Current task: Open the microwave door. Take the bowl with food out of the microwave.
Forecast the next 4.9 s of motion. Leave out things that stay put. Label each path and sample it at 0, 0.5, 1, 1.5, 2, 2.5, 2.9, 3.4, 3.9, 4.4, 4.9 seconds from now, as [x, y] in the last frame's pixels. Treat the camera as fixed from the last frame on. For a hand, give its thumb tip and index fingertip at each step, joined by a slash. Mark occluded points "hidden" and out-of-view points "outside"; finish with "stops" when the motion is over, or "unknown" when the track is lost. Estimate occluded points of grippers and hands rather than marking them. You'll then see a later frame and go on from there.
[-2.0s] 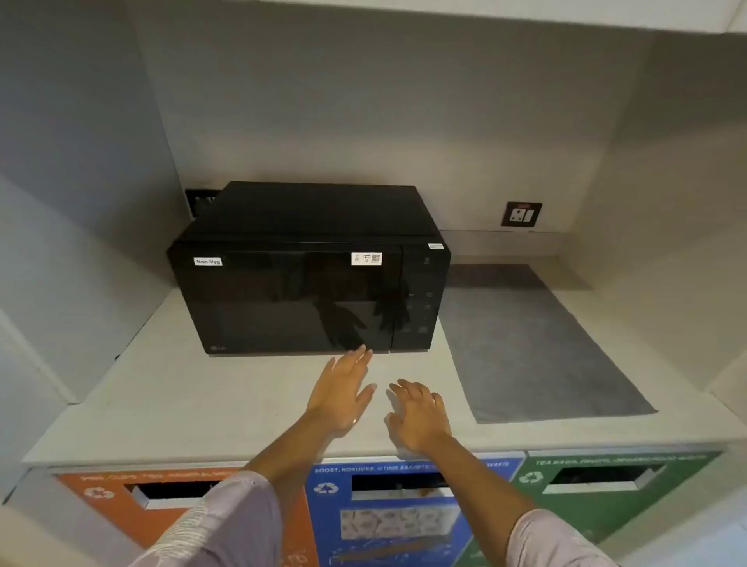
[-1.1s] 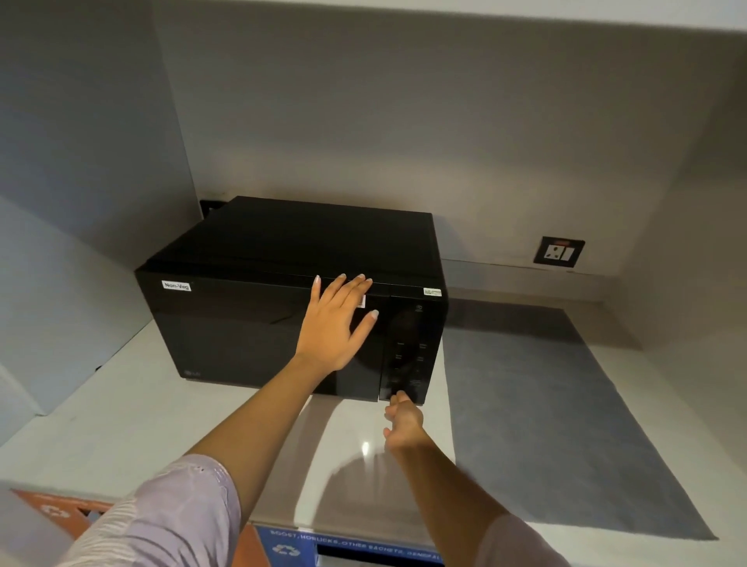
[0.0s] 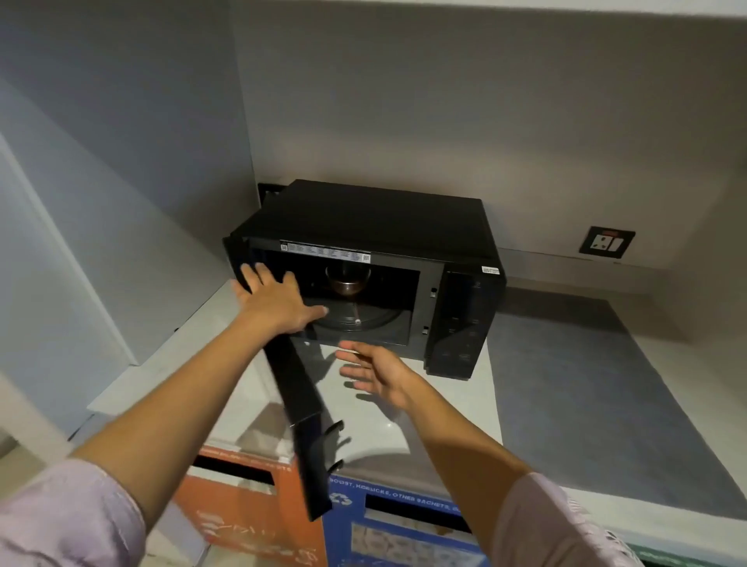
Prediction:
black microwave door: [286, 374] [183, 398] [142, 389] [151, 379] stops
glass bowl of orange food: [348, 279] [348, 279] [348, 279] [348, 279] [348, 279] [348, 277] [350, 278] [346, 293] [365, 356] [471, 406] [565, 398]
left hand: [326, 307]/[288, 270] [254, 331]/[224, 265] [229, 338]/[224, 271] [275, 317]/[270, 283] [323, 295]/[311, 280] [338, 278]/[329, 267] [344, 273]/[338, 265] [339, 301]/[331, 282] [359, 364]/[350, 342] [464, 425]/[451, 386] [560, 417]/[543, 383]
right hand: [354, 348]/[337, 348] [220, 379]/[215, 355] [189, 379]/[175, 367] [287, 343]/[283, 321] [357, 321]/[361, 299] [361, 294]/[371, 277] [366, 279]/[365, 274] [369, 294]/[366, 292] [389, 361]/[389, 361] [499, 413]/[496, 415] [598, 412]/[596, 409]

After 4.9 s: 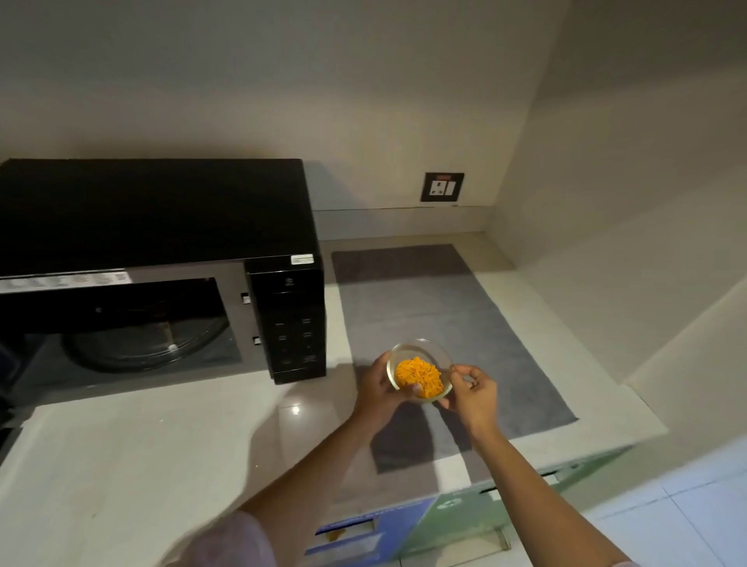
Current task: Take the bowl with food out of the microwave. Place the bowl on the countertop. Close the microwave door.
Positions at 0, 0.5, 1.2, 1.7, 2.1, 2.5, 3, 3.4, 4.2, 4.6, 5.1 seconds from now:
black microwave door: [5, 427] [5, 427] [5, 427] [5, 427] [5, 427] [5, 427] outside outside [109, 403] [107, 367] [110, 365]
glass bowl of orange food: [419, 371] [428, 327] stops
left hand: [415, 395]/[397, 360] [433, 342]/[413, 316] [432, 341]/[401, 306] [384, 339]/[371, 292] [202, 317]/[186, 260] outside outside outside outside [24, 282]/outside [75, 302]/[55, 243]
right hand: [449, 377]/[446, 375] [458, 335]/[450, 330] [457, 328]/[465, 318] [379, 280]/[372, 268] [178, 269]/[161, 255] outside outside outside outside/[7, 292] [83, 319]/[51, 256] [76, 317]/[83, 243]

